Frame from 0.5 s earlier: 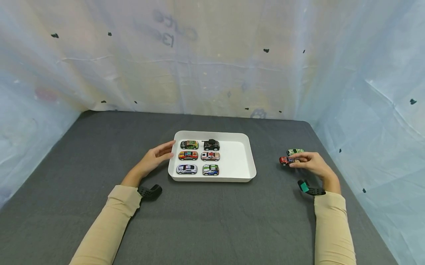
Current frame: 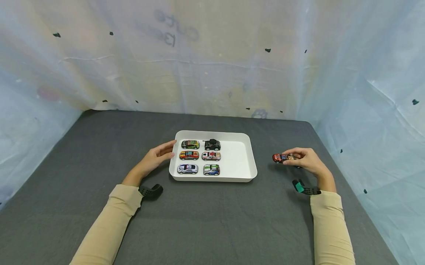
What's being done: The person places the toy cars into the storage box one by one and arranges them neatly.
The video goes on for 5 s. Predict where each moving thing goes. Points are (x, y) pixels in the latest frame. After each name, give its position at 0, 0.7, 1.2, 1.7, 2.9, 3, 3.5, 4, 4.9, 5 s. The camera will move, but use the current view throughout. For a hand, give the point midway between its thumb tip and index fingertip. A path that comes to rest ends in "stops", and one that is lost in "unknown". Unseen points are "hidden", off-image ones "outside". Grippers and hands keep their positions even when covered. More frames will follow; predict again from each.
red and black toy car: (282, 158) (270, 156) (263, 156) (258, 157) (241, 163) (241, 164) (241, 166) (239, 168) stops
right hand: (282, 159) (269, 158) (262, 158) (255, 159) (239, 165) (239, 165) (239, 167) (237, 169) stops

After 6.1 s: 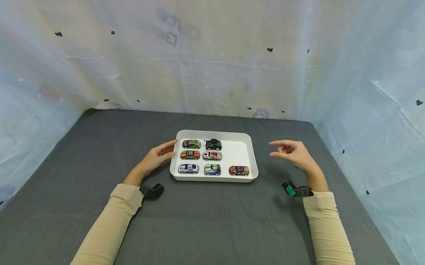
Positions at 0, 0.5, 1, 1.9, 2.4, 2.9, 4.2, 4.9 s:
blue and orange toy car: (304, 164) (304, 164) (304, 164) (303, 163) (302, 163) (302, 163) (296, 157) (288, 153)
right hand: (268, 151) (289, 151) (297, 154) (301, 160) (300, 162) (301, 163) (296, 159) (287, 154)

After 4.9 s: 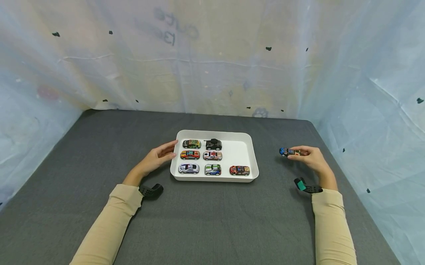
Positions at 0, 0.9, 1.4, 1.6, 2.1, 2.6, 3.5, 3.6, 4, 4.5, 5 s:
blue and orange toy car: (289, 152) (275, 149) (260, 150) (256, 151) (246, 152) (243, 154) (239, 157) stops
right hand: (288, 154) (273, 151) (258, 151) (254, 152) (244, 153) (240, 156) (237, 157) (237, 157) (237, 158) (243, 153) (252, 150)

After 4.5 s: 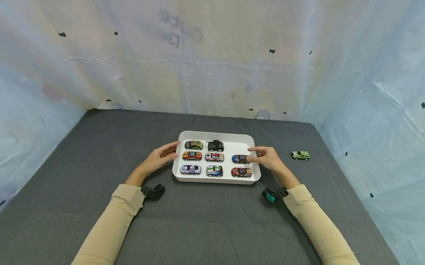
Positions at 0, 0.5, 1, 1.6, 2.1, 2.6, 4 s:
right hand: (245, 155) (254, 152) (266, 147) (285, 145) (296, 147) (300, 150) (298, 155)

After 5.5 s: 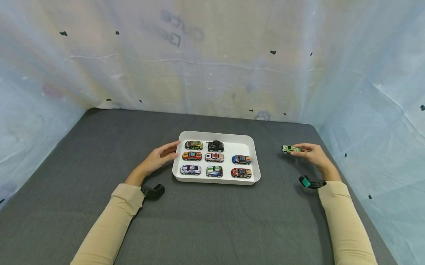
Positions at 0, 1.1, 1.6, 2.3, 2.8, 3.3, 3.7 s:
light green toy car: (291, 149) (276, 147) (269, 145) (260, 142) (253, 141) (245, 140) (242, 141)
right hand: (290, 150) (274, 147) (267, 146) (259, 143) (252, 141) (244, 140) (241, 141)

